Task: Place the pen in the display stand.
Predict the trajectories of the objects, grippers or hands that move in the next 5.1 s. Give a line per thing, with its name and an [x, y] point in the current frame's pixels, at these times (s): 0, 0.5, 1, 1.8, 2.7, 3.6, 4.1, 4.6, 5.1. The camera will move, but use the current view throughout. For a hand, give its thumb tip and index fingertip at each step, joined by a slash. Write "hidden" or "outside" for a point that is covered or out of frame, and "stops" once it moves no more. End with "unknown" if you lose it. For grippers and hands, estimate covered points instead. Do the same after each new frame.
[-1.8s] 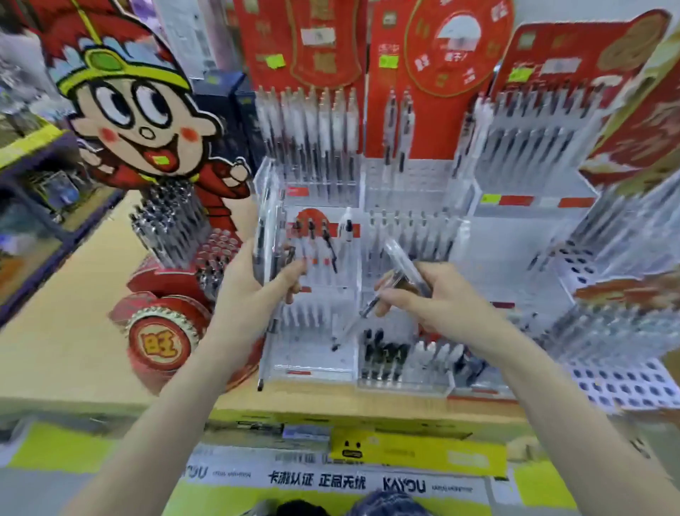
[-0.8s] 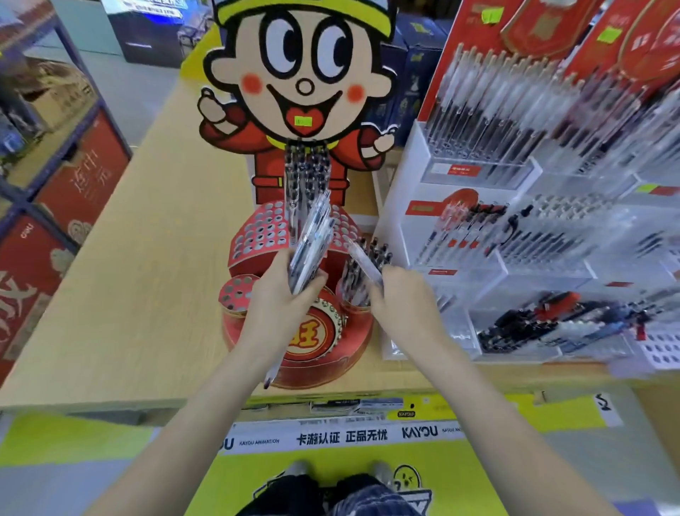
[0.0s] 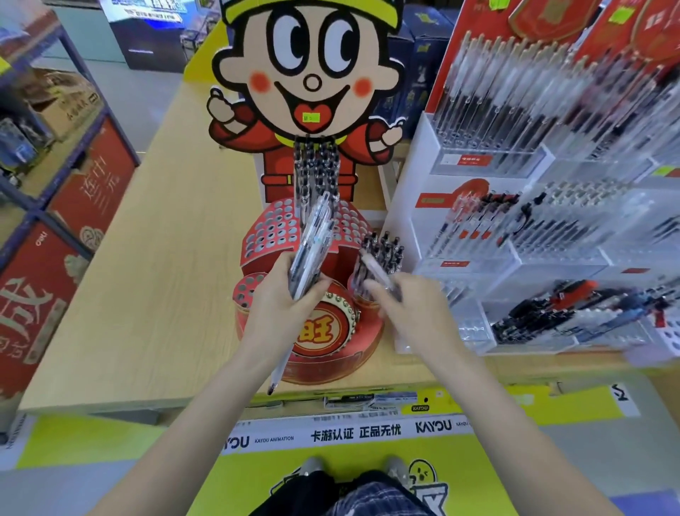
bunch of clear gel pens: [311, 249] [378, 238] [409, 258] [416, 265] [422, 254] [308, 236] [329, 230] [322, 238] [235, 256]
clear gel pen: [380, 275] [472, 310] [546, 289] [493, 286] hidden hidden hidden hidden hidden
black-capped gel pen: hidden hidden hidden hidden hidden [450, 249] [424, 220] [383, 251] hidden
left hand: [329, 275]/[321, 260] [403, 264]/[390, 240] [432, 286]/[420, 269] [437, 289]/[426, 275] [447, 286]/[443, 273] [333, 261]/[336, 253] [358, 250]/[337, 232] [344, 257]/[327, 236] [264, 271]/[252, 263]
right hand: [365, 277]/[380, 302] [451, 284]/[445, 294] [525, 284]/[525, 300] [494, 280]/[497, 296] [486, 288]/[486, 297] [448, 247]/[466, 234] [431, 202]/[429, 220] [379, 236]/[383, 228] [365, 178]/[364, 182]

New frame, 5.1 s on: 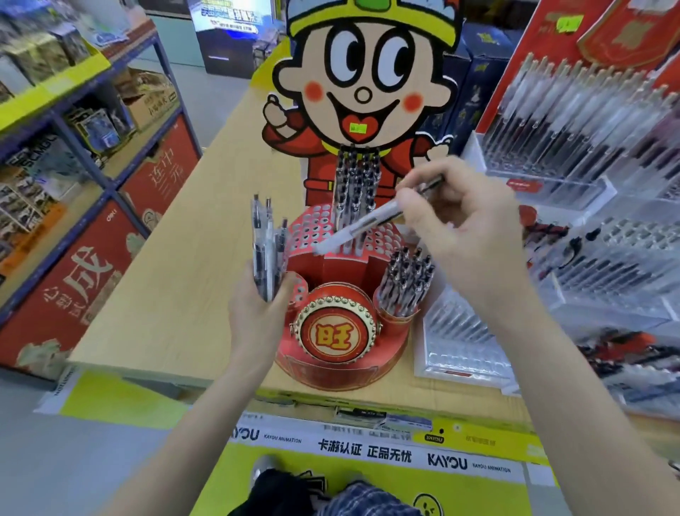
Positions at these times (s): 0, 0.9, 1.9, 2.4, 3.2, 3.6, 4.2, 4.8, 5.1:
bunch of clear gel pens: [268, 251] [263, 256] [231, 249] [270, 275] outside outside outside outside outside
black-capped gel pen: [377, 216] [287, 258] [265, 253] [251, 250] hidden hidden hidden hidden hidden
clear retractable black pen: hidden hidden hidden [312, 284] outside outside outside outside hidden
left hand: [292, 269]/[282, 260] [268, 280]/[261, 263] [242, 284]/[235, 256] [261, 305]/[266, 309] outside outside outside outside outside
right hand: [398, 191]/[397, 194] [292, 242]/[306, 244] [236, 252]/[245, 257] [319, 261]/[319, 251] outside outside outside outside outside

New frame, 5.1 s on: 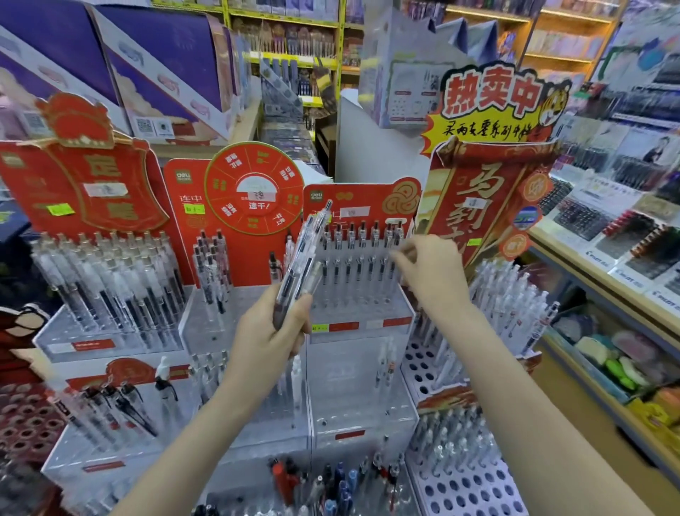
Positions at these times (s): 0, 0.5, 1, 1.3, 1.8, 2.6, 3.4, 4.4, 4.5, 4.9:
bunch of clear gel pens: [301, 266] [290, 267] [298, 280] [316, 283] [319, 267] [339, 276] [337, 279] stops
clear retractable black pen: hidden hidden hidden [353, 256] [427, 252] [404, 251] [401, 255] hidden hidden hidden
clear retractable black pen: hidden hidden hidden hidden hidden hidden hidden [432, 223] [417, 241] [407, 242]
left hand: [307, 292]/[308, 311] [297, 293]/[297, 310] [302, 305]/[307, 325] [319, 303]/[317, 328] [322, 283]/[325, 296] [335, 287]/[336, 295] [335, 290]/[337, 295] [338, 289]/[339, 304] [336, 293]/[332, 307] [335, 290]/[325, 308]
right hand: [394, 248]/[397, 255] [377, 219]/[370, 214] [353, 215]/[354, 216] [359, 238]/[354, 243] [449, 235]/[438, 221] [403, 241]/[407, 242] [399, 250]/[405, 253] [462, 203]/[453, 206] [428, 226]/[426, 230] [413, 220]/[415, 227]

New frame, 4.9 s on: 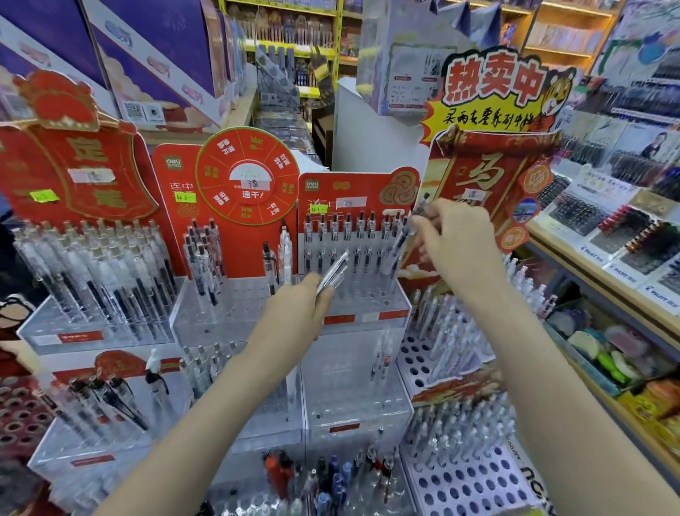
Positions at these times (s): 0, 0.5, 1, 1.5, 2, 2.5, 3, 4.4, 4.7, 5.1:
white pen with blue clip: hidden hidden hidden [373, 272] [443, 308] [528, 461] [515, 435] hidden hidden hidden
white-topped clear pen: hidden hidden hidden hidden [386, 360] [428, 420] [440, 418] [427, 368] [281, 318] [69, 242]
left hand: [331, 282]/[321, 300] [327, 282]/[320, 299] [332, 286]/[334, 301] [336, 290]/[352, 309] [382, 338]/[391, 349] [429, 425]/[424, 418] [444, 424]/[434, 412] [378, 383]/[380, 376] [241, 363]/[234, 363] outside/[11, 314]
right hand: [411, 211]/[413, 219] [387, 237]/[396, 254] [388, 247]/[387, 260] [405, 254]/[389, 245] [454, 282]/[456, 287] [542, 442]/[551, 467] [519, 421]/[535, 449] [470, 361]/[460, 348] [302, 282]/[297, 293] [75, 211]/[89, 232]

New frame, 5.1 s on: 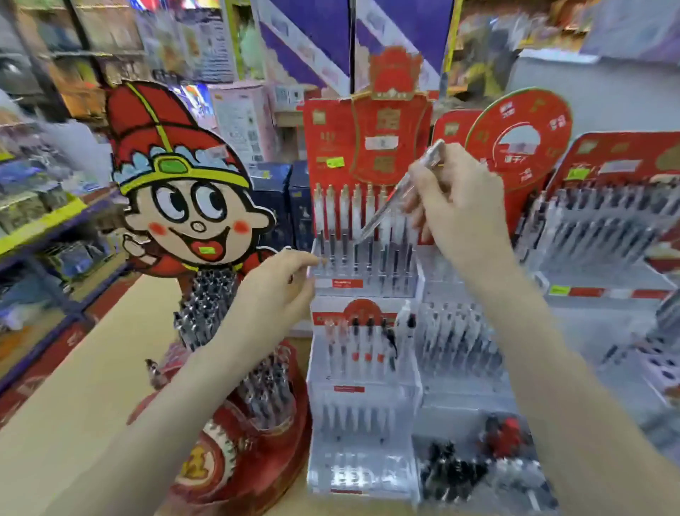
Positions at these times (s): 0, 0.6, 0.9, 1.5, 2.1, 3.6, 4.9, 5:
white-topped clear pen: [399, 193] [369, 231] hidden hidden hidden hidden hidden hidden
handful of white and black pens: hidden hidden hidden hidden hidden [222, 231] outside outside
handful of clear and white pens: hidden hidden hidden hidden hidden [226, 257] outside outside
left hand: [311, 272]/[325, 255] [304, 270]/[331, 257] [304, 268]/[331, 256] [217, 251]/[239, 236] [123, 278]/[135, 275] [207, 238]/[214, 232] outside outside
right hand: [415, 165]/[416, 184] [373, 220]/[373, 240] [388, 226]/[377, 248] [304, 208]/[330, 220] [142, 299]/[158, 294] [226, 265]/[228, 265] outside outside

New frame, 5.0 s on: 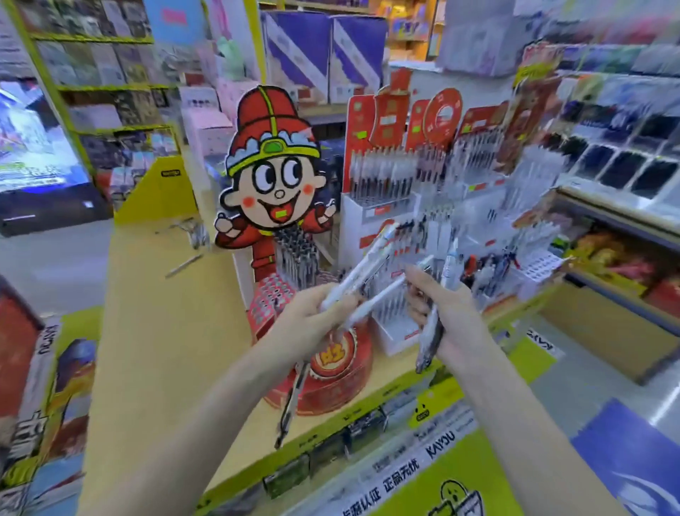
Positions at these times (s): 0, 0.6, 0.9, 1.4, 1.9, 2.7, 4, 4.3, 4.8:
handful of white and black pens: [345, 285] [473, 219] [506, 212] [511, 221] [508, 225] [549, 212] [530, 226] stops
handful of clear and white pens: [439, 303] [602, 230] [581, 220] [541, 227] [522, 242] [589, 232] [556, 238] [548, 250] [541, 251]
white gel pen: [385, 293] [538, 230] hidden hidden hidden hidden hidden hidden hidden
left hand: [354, 292]/[357, 312] [475, 225]/[478, 238] [509, 214]/[515, 227] [512, 223]/[522, 231] [512, 227]/[516, 236] [561, 214]/[560, 218] [538, 229]/[536, 236] stops
right hand: [403, 271]/[413, 279] [582, 217]/[589, 232] [577, 225]/[582, 229] [545, 230]/[546, 228] [528, 246]/[529, 244] [569, 226]/[567, 236] [545, 244]/[565, 238] [538, 255]/[553, 258] [533, 254]/[551, 254]

